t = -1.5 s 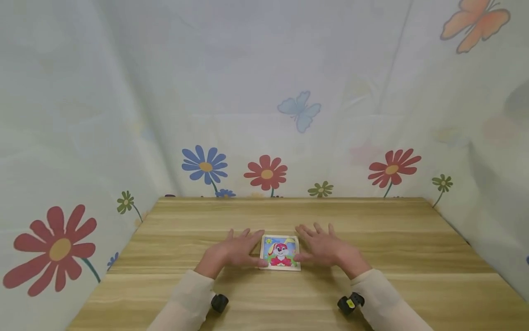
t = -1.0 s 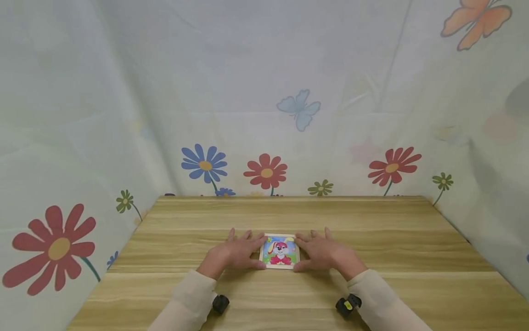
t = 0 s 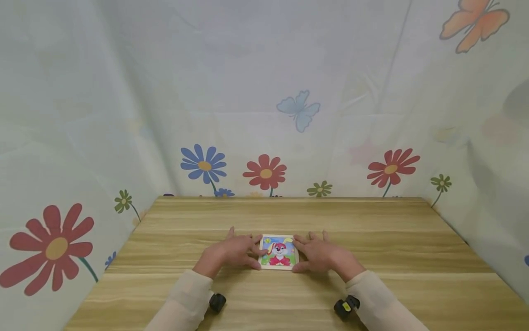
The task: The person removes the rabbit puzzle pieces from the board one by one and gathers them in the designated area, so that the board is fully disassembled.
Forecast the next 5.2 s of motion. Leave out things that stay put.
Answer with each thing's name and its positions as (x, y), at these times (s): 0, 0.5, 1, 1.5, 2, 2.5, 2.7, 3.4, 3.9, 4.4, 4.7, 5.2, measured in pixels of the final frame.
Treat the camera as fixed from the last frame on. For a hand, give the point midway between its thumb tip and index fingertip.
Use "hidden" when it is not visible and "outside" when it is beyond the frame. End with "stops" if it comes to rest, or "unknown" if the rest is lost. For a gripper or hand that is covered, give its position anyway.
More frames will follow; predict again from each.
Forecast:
blue corner puzzle piece with yellow-green motif: (268, 241) (268, 241) (268, 241) (268, 242) (267, 240) (268, 239) (268, 238) (300, 234) (311, 240) stops

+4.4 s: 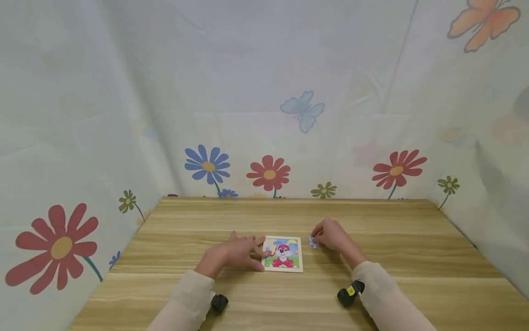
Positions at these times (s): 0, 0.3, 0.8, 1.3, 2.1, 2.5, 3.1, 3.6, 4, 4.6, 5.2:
blue puzzle piece with red rabbit head top: (282, 242) (282, 242) (282, 242) (282, 242) (282, 242) (282, 242) (279, 242) (279, 242) (280, 242) (279, 239) (305, 226)
right hand: (306, 237) (306, 237) (306, 237) (307, 237) (300, 230) (276, 236) (271, 243) (270, 243) (270, 242) (271, 237) (297, 222)

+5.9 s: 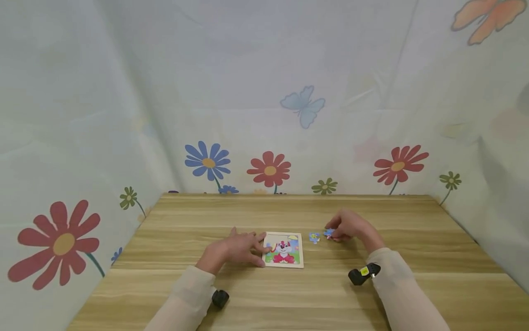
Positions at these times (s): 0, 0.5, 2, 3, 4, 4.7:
blue corner puzzle piece with pale yellow patch: (293, 238) (293, 238) (293, 238) (293, 237) (297, 230) (340, 234)
right hand: (321, 231) (320, 234) (295, 232) (283, 240) (287, 231) (328, 228)

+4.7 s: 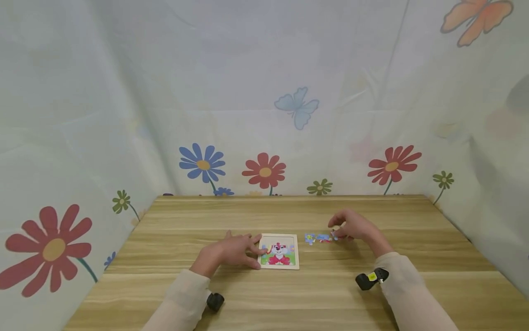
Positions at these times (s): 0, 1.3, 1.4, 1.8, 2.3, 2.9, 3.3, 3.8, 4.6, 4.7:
right hand: (324, 229) (329, 237) (329, 236) (299, 234) (266, 247) (267, 249) (267, 249) stops

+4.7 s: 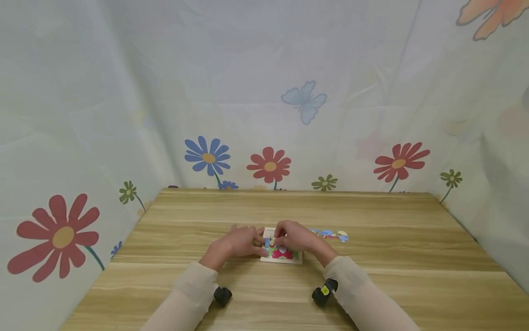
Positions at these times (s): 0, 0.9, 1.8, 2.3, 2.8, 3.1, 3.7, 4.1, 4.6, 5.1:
blue edge puzzle piece with rabbit ear: (270, 242) (287, 231) (316, 247) stops
right hand: (270, 238) (284, 226) (312, 244) (311, 244) (309, 243) (310, 244) (290, 234) (276, 237) (275, 242) (272, 238)

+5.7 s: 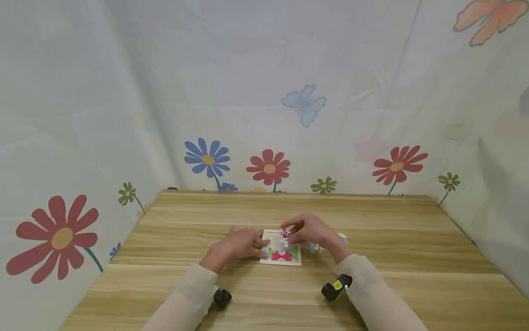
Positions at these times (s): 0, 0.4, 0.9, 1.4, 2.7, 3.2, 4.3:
puzzle piece with rabbit face: (285, 236) (313, 234) (331, 247) (330, 249) (327, 247) (328, 252) hidden
right hand: (280, 232) (306, 229) (324, 243) (323, 245) (322, 243) (297, 236) (282, 244)

